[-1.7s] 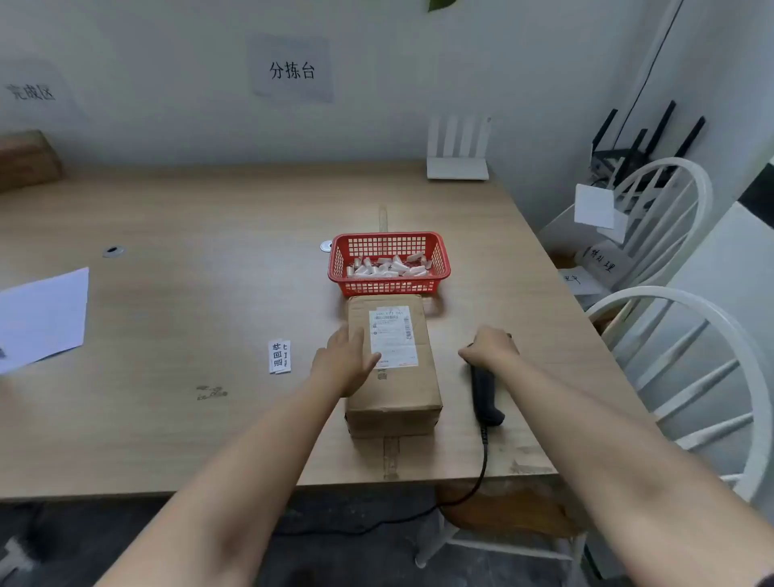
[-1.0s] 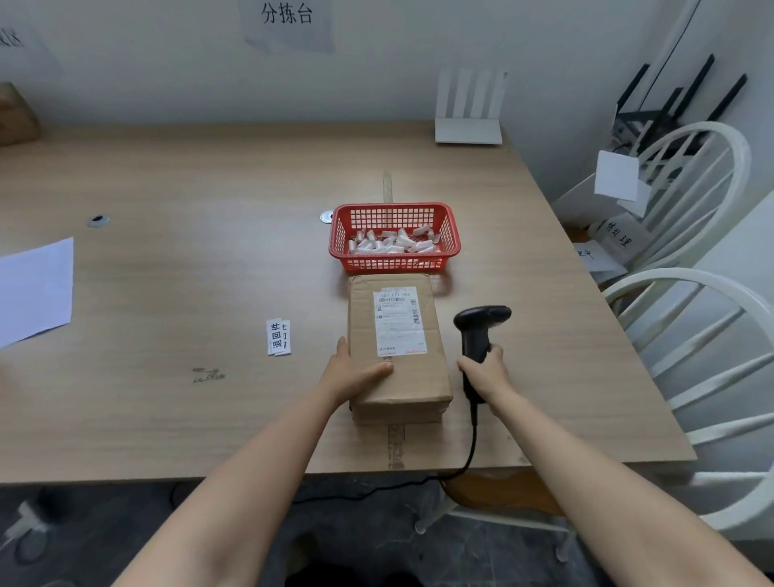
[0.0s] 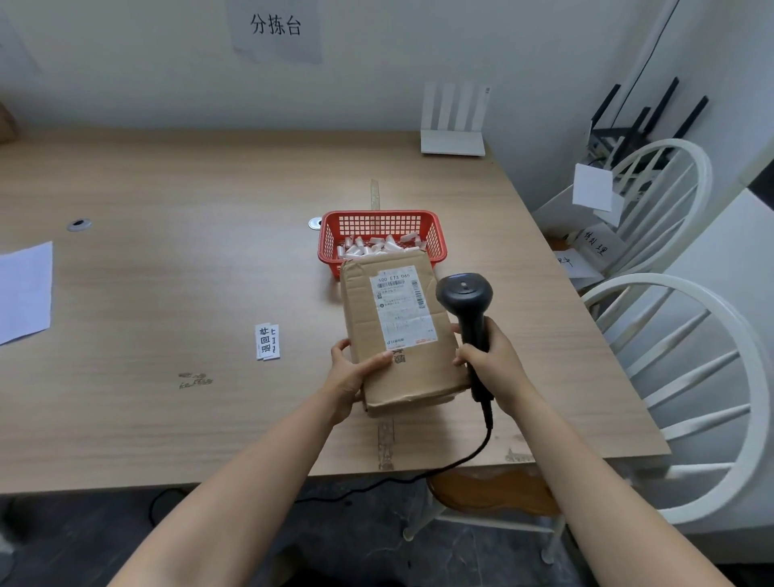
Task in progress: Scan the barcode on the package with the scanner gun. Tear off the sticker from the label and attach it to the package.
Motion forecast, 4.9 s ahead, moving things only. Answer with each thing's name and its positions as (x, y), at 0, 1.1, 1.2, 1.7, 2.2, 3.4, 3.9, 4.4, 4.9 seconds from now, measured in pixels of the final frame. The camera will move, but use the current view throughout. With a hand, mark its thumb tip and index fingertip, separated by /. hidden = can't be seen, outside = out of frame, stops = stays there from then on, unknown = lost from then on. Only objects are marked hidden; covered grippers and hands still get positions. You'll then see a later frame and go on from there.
cardboard package with shipping label: (400, 329) (391, 349) (390, 350) (380, 345) stops
black barcode scanner gun: (472, 327) (461, 348) (462, 348) (479, 362) (474, 368) (463, 371) stops
white sticker with black characters: (265, 341) (265, 341) (265, 341) (265, 341) (265, 341) (265, 341) (264, 342) (263, 335) (275, 297)
left hand: (390, 354)/(355, 339) (380, 364)/(344, 356) (376, 364)/(345, 356) (362, 353)/(343, 326) (322, 360)/(306, 339) (242, 352)/(250, 339) (239, 355)/(246, 343) (247, 352)/(248, 341) (261, 307)/(266, 312)
right hand: (460, 354)/(457, 334) (437, 349)/(442, 343) (438, 350)/(443, 343) (459, 356)/(475, 353) (454, 370)/(486, 367) (266, 344)/(279, 327) (265, 350)/(262, 320) (267, 319)/(269, 323) (283, 286)/(281, 292)

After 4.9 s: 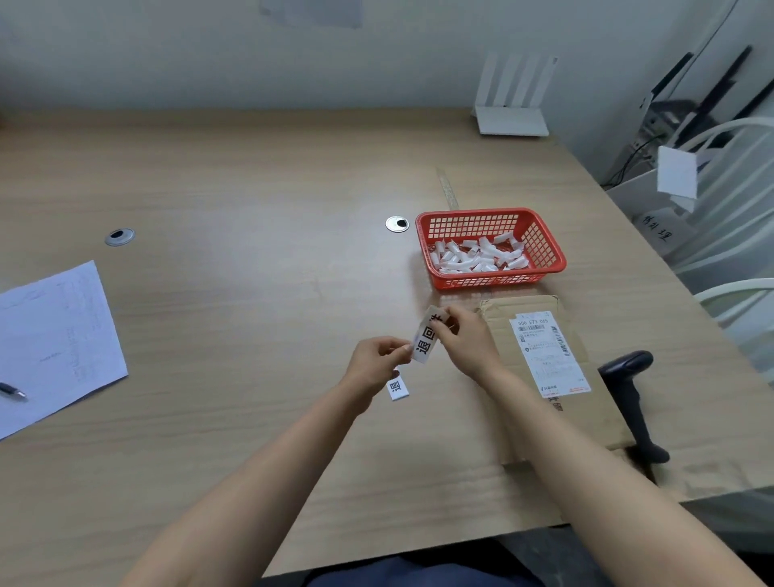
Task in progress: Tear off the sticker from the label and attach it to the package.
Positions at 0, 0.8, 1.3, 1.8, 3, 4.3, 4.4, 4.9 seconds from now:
white sticker with black characters: (427, 334) (470, 284) (471, 304) (473, 315) (479, 326) (605, 246) (600, 249) (571, 267)
left hand: (411, 347)/(417, 352) (467, 308)/(480, 306) (472, 307)/(485, 310) (474, 309)/(487, 318) (481, 319)/(493, 329) (505, 229)/(508, 234) (506, 233)/(505, 234) (578, 278)/(579, 281)
right hand: (432, 320)/(435, 329) (477, 305)/(478, 299) (480, 307)/(478, 302) (477, 319)/(476, 308) (485, 327)/(480, 322) (634, 255)/(634, 253) (627, 257)/(629, 254) (593, 270)/(589, 268)

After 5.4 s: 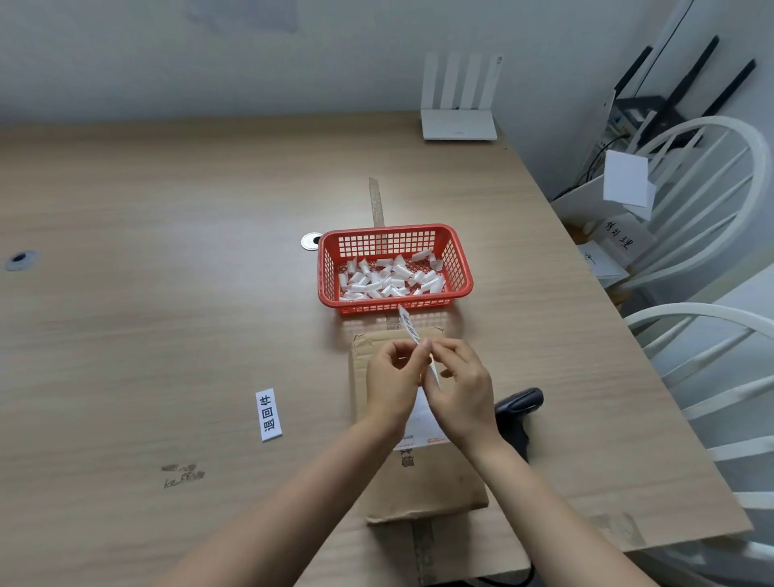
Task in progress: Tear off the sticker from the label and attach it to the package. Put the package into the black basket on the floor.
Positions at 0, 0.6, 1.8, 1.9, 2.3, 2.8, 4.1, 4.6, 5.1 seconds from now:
cardboard package with shipping label: (414, 436) (414, 436) (414, 436) (414, 436) (419, 425) (398, 453) outside outside outside
white sticker with black characters: (414, 333) (410, 338) (401, 335) (401, 335) (405, 337) (407, 357) outside outside outside
left hand: (427, 342)/(428, 347) (389, 345)/(387, 355) (365, 328)/(357, 328) (360, 332)/(349, 334) (384, 393)/(360, 355) (376, 452)/(363, 375) outside outside outside
right hand: (424, 361)/(420, 339) (427, 323)/(432, 326) (438, 324)/(443, 324) (444, 329)/(449, 329) (441, 381)/(450, 361) (404, 466)/(441, 399) outside outside outside

